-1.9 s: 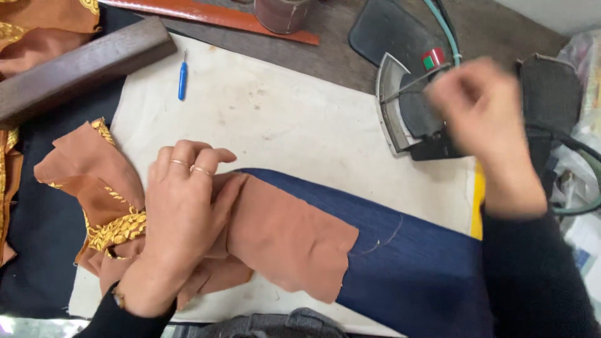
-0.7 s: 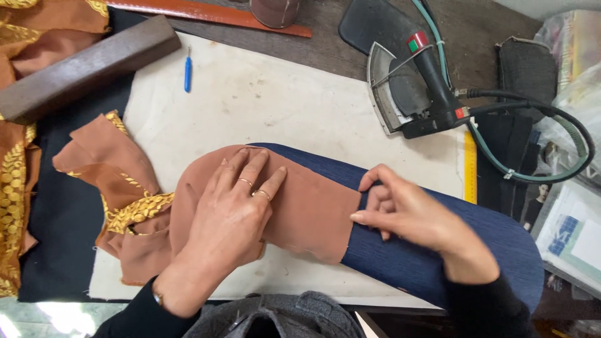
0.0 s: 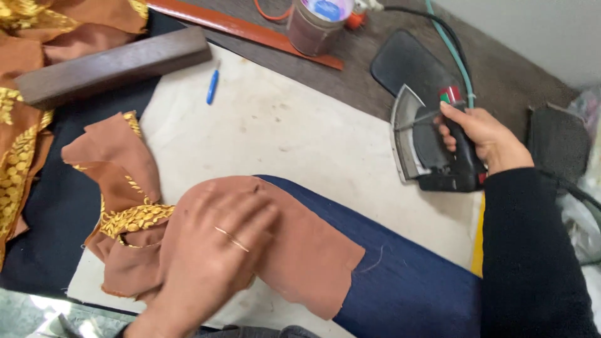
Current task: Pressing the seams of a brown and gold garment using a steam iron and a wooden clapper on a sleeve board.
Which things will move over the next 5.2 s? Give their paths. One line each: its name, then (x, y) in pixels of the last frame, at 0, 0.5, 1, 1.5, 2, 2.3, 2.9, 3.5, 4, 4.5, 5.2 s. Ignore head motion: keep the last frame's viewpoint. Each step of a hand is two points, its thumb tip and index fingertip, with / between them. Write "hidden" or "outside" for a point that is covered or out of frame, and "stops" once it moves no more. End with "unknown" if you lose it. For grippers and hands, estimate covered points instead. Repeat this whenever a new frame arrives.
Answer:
brown garment piece with gold embroidery: (188, 221) (210, 235) (207, 236) (201, 224) (201, 224) (201, 224) (201, 224) (201, 224) (201, 224) (201, 224) (208, 219)
steam iron with black handle and red switch: (437, 143) (493, 192) (375, 268) (341, 222) (458, 209) (429, 123) (423, 120) stops
left hand: (267, 234)/(274, 208) (214, 200)/(207, 203) (214, 185)/(201, 197) (118, 154)/(137, 136) (86, 213)/(111, 198) (148, 244)/(168, 231) outside outside outside outside (315, 310)/(322, 302)
right hand: (438, 108)/(438, 123) (516, 154)/(532, 218) (368, 266)/(385, 259) (321, 197)/(370, 209) (444, 150)/(496, 200) (424, 80)/(442, 105) (249, 327)/(223, 311) outside outside outside (400, 264)/(388, 257)

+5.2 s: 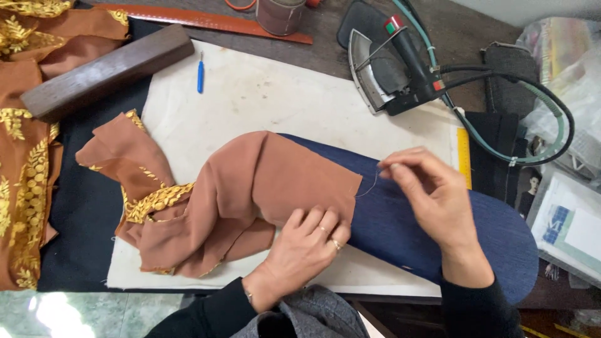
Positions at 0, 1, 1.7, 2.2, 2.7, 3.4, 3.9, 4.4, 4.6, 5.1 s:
brown garment piece with gold embroidery: (225, 192) (212, 187) (176, 126) (212, 165) (230, 168) (234, 168) (230, 170) (227, 169) stops
left hand: (336, 231)/(340, 222) (178, 130)/(187, 128) (217, 48)/(234, 48) (292, 221)/(302, 218) (330, 240)/(340, 221) (312, 218)/(325, 211) (328, 220)/(338, 218) (342, 214)/(339, 215) (341, 205)/(344, 208) (338, 217)/(342, 157)
right hand: (395, 167)/(385, 166) (262, 160)/(263, 158) (240, 13)/(236, 7) (314, 149)/(308, 153) (345, 155)/(338, 162) (284, 127)/(283, 124) (347, 135)/(345, 133) (341, 151)/(348, 154) (341, 151)/(347, 153) (352, 147)/(354, 144)

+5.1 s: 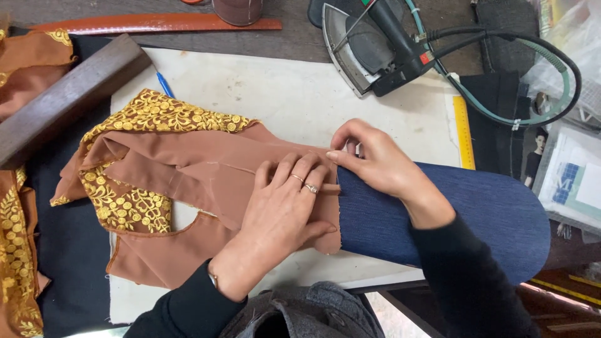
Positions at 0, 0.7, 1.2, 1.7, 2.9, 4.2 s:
brown garment piece with gold embroidery: (205, 186) (209, 181) (208, 181) (211, 181) (204, 180) (191, 173)
left hand: (329, 229)/(323, 166) (333, 232)/(327, 168) (333, 230)/(326, 166) (330, 221)/(315, 184) (330, 219)/(316, 188) (250, 202)/(267, 174)
right hand: (333, 153)/(335, 149) (362, 179)/(359, 179) (333, 186)/(348, 189) (333, 186)/(346, 189) (330, 206)/(316, 193) (330, 202)/(314, 196)

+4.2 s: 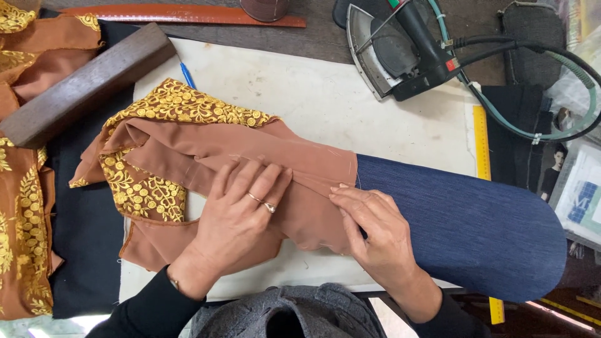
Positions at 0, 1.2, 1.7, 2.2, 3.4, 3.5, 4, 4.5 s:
brown garment piece with gold embroidery: (211, 169) (213, 171) (209, 172) (204, 183) (186, 188) (181, 182) (180, 177) (174, 177)
steam iron with black handle and red switch: (399, 54) (399, 54) (398, 49) (434, 53) (372, 228) (367, 224) (370, 224) (341, 214)
left hand: (267, 202)/(286, 175) (306, 233)/(326, 189) (309, 237)/(326, 196) (310, 238)/(321, 195) (252, 226)/(273, 194) (233, 211)/(246, 181) (243, 205)/(256, 171) (231, 203)/(237, 164)
right hand: (348, 208)/(332, 201) (350, 214)/(333, 203) (401, 28)/(412, 30) (435, 3)/(445, 35) (384, 233)/(404, 217) (378, 230)/(399, 212) (388, 227)/(407, 218) (353, 218)/(381, 203)

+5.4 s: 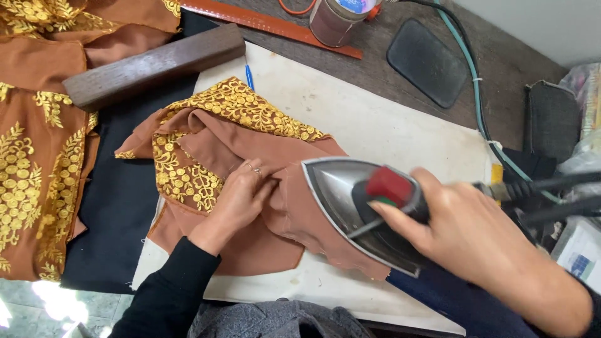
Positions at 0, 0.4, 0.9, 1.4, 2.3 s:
brown garment piece with gold embroidery: (254, 169) (258, 185) stops
steam iron with black handle and red switch: (380, 214) (317, 173) (355, 200) (427, 251) (523, 164)
dark wooden clapper block: (154, 68) (154, 68) (161, 67) (164, 60) (352, 202)
left hand: (272, 180)/(278, 171) (184, 142)/(192, 120) (164, 90)/(151, 64) (186, 85)/(162, 47) (384, 244)/(399, 197)
right hand: (378, 213)/(415, 197) (286, 150)/(333, 139) (341, 194)/(379, 176) (439, 265)/(461, 239) (517, 120)/(542, 148)

